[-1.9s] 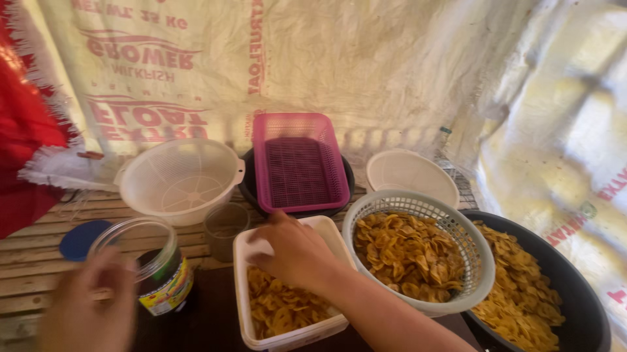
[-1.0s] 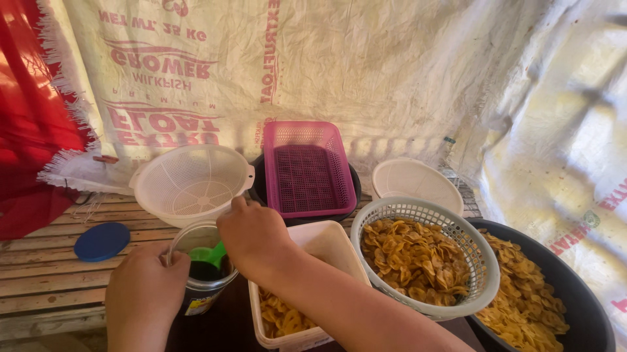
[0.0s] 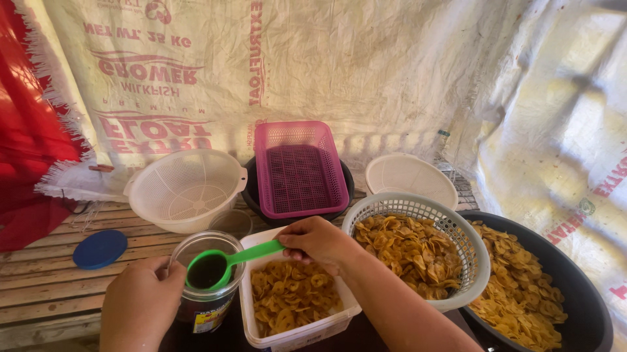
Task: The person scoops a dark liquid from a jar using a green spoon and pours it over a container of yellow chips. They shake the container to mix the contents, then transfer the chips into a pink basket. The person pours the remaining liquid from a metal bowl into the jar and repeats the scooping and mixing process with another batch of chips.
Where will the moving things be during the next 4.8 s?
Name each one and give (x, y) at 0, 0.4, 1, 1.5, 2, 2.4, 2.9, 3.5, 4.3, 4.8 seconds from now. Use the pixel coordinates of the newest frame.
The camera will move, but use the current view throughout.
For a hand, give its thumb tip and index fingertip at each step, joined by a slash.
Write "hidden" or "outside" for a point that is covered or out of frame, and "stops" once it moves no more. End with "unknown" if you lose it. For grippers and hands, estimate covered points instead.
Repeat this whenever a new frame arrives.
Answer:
clear plastic jar with yellow label: (207, 282) (207, 281) (205, 282) (205, 282) (207, 281) (205, 282) (207, 281) (169, 283) (140, 287) (140, 287)
green plastic spoon: (230, 261) (288, 240) (299, 227) (213, 280) (221, 263) (261, 235) (307, 266) (160, 286) stops
white square tub of chips: (296, 289) (296, 289) (296, 289) (296, 289) (296, 289) (296, 289) (296, 289) (296, 289) (291, 287) (284, 252)
left hand: (180, 264)/(175, 271) (182, 261)/(174, 265) (179, 264)/(176, 271) (180, 262)/(174, 269) (178, 262)/(170, 270) (177, 264)/(177, 269) (180, 263)/(176, 276) (123, 265)/(128, 268) (244, 293)/(235, 278) (229, 279)/(218, 253)
right hand: (281, 238)/(276, 242) (339, 227)/(332, 230) (350, 225)/(348, 219) (223, 268)/(221, 265) (266, 239)/(263, 240) (316, 223)/(310, 226) (351, 280)/(337, 261) (211, 249)/(212, 225) (341, 277)/(348, 243) (345, 266)/(346, 225)

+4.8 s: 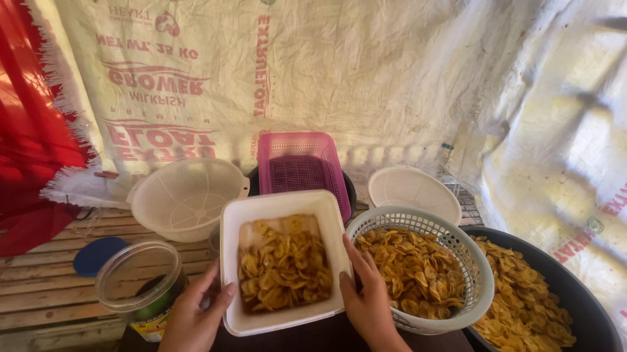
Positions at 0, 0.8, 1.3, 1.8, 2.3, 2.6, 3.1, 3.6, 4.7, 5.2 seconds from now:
white square tub of chips: (285, 263) (281, 265) (277, 264) (280, 265) (280, 261) (282, 285) (283, 272) (284, 264) (284, 284) (280, 282)
left hand: (232, 288)/(223, 261) (228, 289)/(216, 272) (223, 288)/(216, 270) (226, 286)/(219, 272) (224, 288)/(215, 269) (228, 294)/(224, 276) (231, 290)/(227, 271) (230, 288)/(223, 267) (235, 292)/(234, 276) (231, 289)/(229, 271)
right hand: (345, 279)/(348, 239) (342, 280)/(338, 239) (339, 280)/(336, 242) (341, 281)/(338, 241) (341, 277)/(339, 237) (339, 283)/(335, 246) (344, 281)/(339, 244) (345, 279)/(342, 243) (343, 283)/(337, 251) (341, 281)/(336, 251)

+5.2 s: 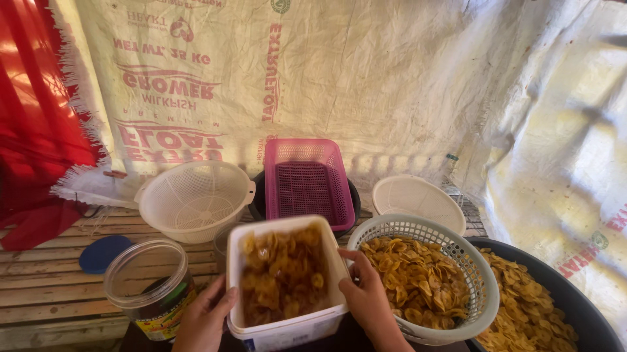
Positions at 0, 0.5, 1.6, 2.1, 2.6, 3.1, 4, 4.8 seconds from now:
white square tub of chips: (285, 282) (285, 281) (286, 285) (289, 287) (287, 279) (285, 262) (289, 282) (289, 274)

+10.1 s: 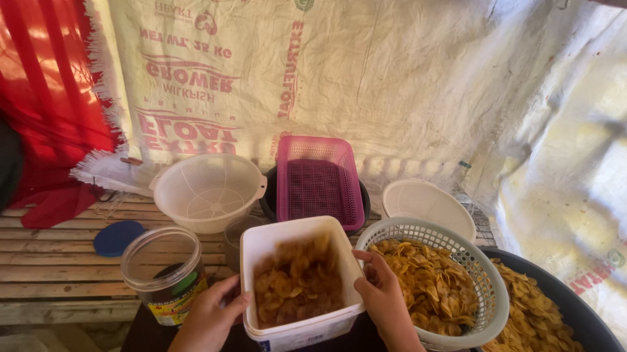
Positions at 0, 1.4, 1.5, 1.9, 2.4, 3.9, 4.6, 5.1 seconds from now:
white square tub of chips: (301, 282) (298, 271) (299, 257) (295, 284) (292, 273) (300, 263) (297, 284) (296, 274)
left hand: (251, 292)/(247, 278) (246, 287)/(241, 268) (240, 287)/(237, 263) (247, 289)/(244, 273) (240, 285)/(235, 268) (242, 289)/(236, 264) (248, 290)/(246, 275) (243, 285)/(239, 267)

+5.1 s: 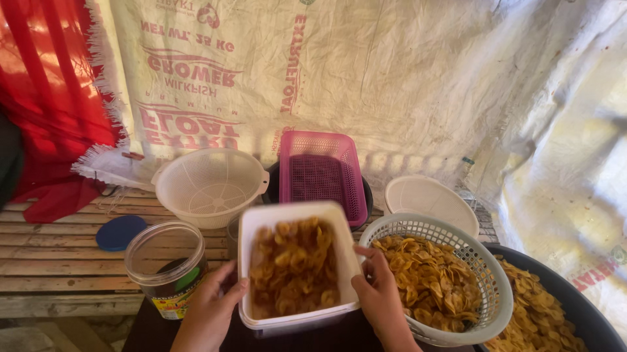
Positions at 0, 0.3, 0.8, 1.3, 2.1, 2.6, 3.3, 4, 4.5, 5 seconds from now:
white square tub of chips: (298, 269) (299, 280) (298, 268) (299, 253) (299, 256) (299, 262) (298, 281) (305, 253) (297, 262) (301, 265)
left hand: (246, 279)/(241, 261) (250, 280)/(252, 268) (245, 280)/(240, 263) (240, 278)/(238, 257) (239, 280)/(237, 258) (244, 280)/(242, 257) (249, 283)/(246, 271) (243, 280)/(242, 262) (241, 284)/(237, 263) (247, 282)/(248, 261)
right hand: (355, 278)/(354, 250) (354, 280)/(351, 256) (356, 280)/(355, 252) (358, 276)/(362, 247) (357, 274)/(360, 246) (359, 277)/(360, 249) (354, 282)/(351, 256) (366, 274)/(367, 244) (357, 280)/(358, 250) (361, 278)/(360, 247)

